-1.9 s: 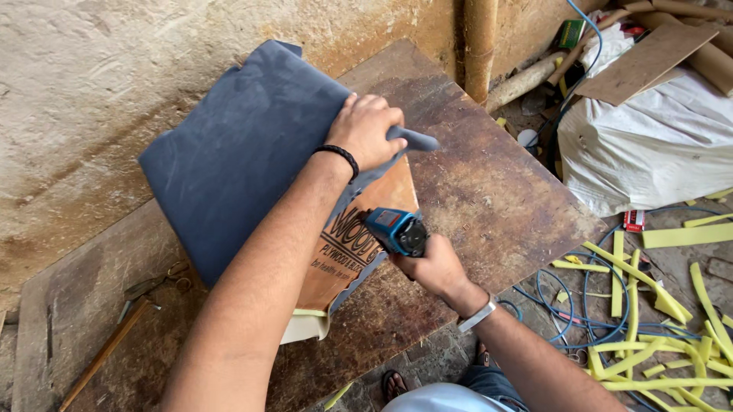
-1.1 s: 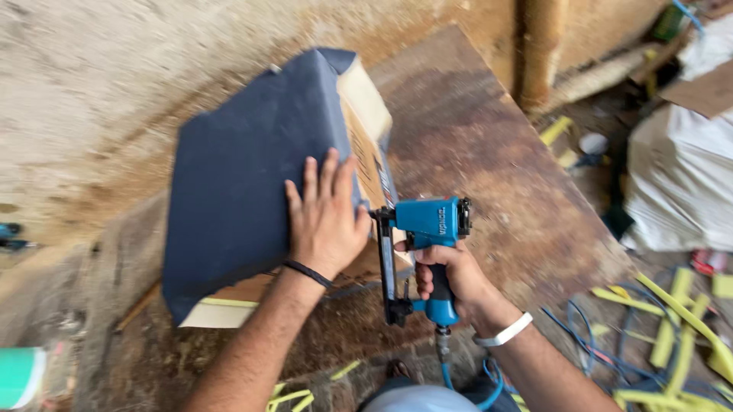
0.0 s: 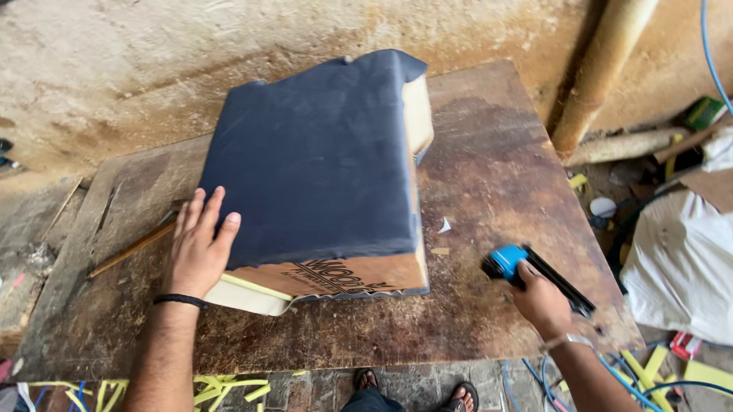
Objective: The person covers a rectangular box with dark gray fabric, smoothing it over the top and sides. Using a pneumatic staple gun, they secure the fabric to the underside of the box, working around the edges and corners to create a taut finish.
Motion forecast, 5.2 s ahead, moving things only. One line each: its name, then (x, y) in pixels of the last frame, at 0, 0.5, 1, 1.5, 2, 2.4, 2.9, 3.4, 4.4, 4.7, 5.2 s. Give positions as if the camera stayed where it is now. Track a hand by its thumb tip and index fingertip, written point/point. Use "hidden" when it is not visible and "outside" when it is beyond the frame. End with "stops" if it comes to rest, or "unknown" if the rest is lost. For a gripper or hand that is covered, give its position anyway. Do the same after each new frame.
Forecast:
box covered in dark gray fabric: (318, 183) (324, 190) (352, 193) (304, 200) (332, 187) (331, 185) (321, 176) (332, 183) (326, 189) (305, 172) (328, 168)
blue pneumatic staple gun: (527, 278) (492, 288) stops
left hand: (235, 212)/(218, 185) (209, 193)/(258, 199) (250, 98)/(289, 113) (278, 47)/(278, 67) (296, 103)/(287, 94) (243, 120)/(232, 106) (311, 262)/(307, 250) (326, 257)/(318, 248) (374, 96)/(379, 69) (352, 208)/(366, 173) (350, 223)/(365, 189)
right hand: (511, 287)/(520, 258) (445, 239)/(458, 213) (480, 254)/(481, 234) (439, 240)/(433, 232) (397, 234)/(365, 240) (351, 240)/(350, 251) (350, 238)/(337, 212) (358, 247)/(361, 231) (353, 258)/(348, 247) (351, 246)/(343, 233) (368, 254)/(354, 271)

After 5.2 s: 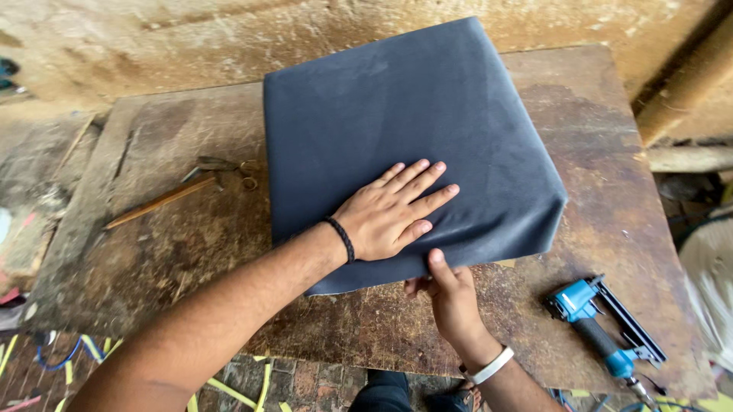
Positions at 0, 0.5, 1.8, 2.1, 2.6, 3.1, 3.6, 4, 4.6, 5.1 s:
box covered in dark gray fabric: (407, 154) (404, 143) (422, 132) (413, 127) (417, 132) (407, 144) (409, 140) (407, 146) (411, 150) (406, 153)
blue pneumatic staple gun: (601, 324) (601, 324) (479, 244) (474, 244) (500, 302) (500, 302) (500, 302) (500, 302) (470, 296) (383, 285)
left hand: (428, 224)/(450, 187) (408, 263)/(441, 243) (438, 191)/(474, 189) (430, 219)/(466, 172) (342, 249)/(354, 190) (348, 250)/(356, 213) (357, 259)/(312, 193) (365, 248)/(320, 202) (366, 249)/(317, 207) (364, 245)/(315, 205)
right hand: (441, 260)/(420, 275) (416, 246)/(407, 260) (469, 270)/(471, 272) (464, 270)/(474, 273) (417, 276)/(418, 261) (369, 249)/(368, 266) (365, 250)/(360, 266) (401, 273)/(394, 267) (462, 312)/(476, 292) (370, 306)/(372, 300)

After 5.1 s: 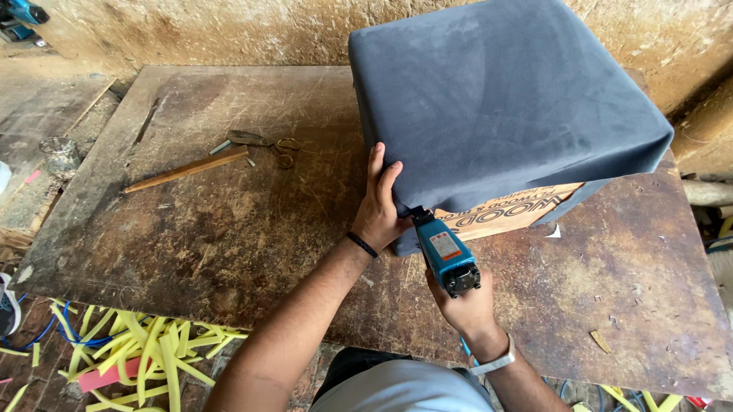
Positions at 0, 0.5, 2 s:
box covered in dark gray fabric: (498, 120) (499, 119) (454, 102)
blue pneumatic staple gun: (447, 254) (490, 248) (615, 305)
left hand: (431, 213)/(397, 163) (432, 213)/(400, 164) (569, 143)/(578, 106)
right hand: (431, 274)/(432, 270) (470, 264)/(473, 252) (545, 178)/(531, 182)

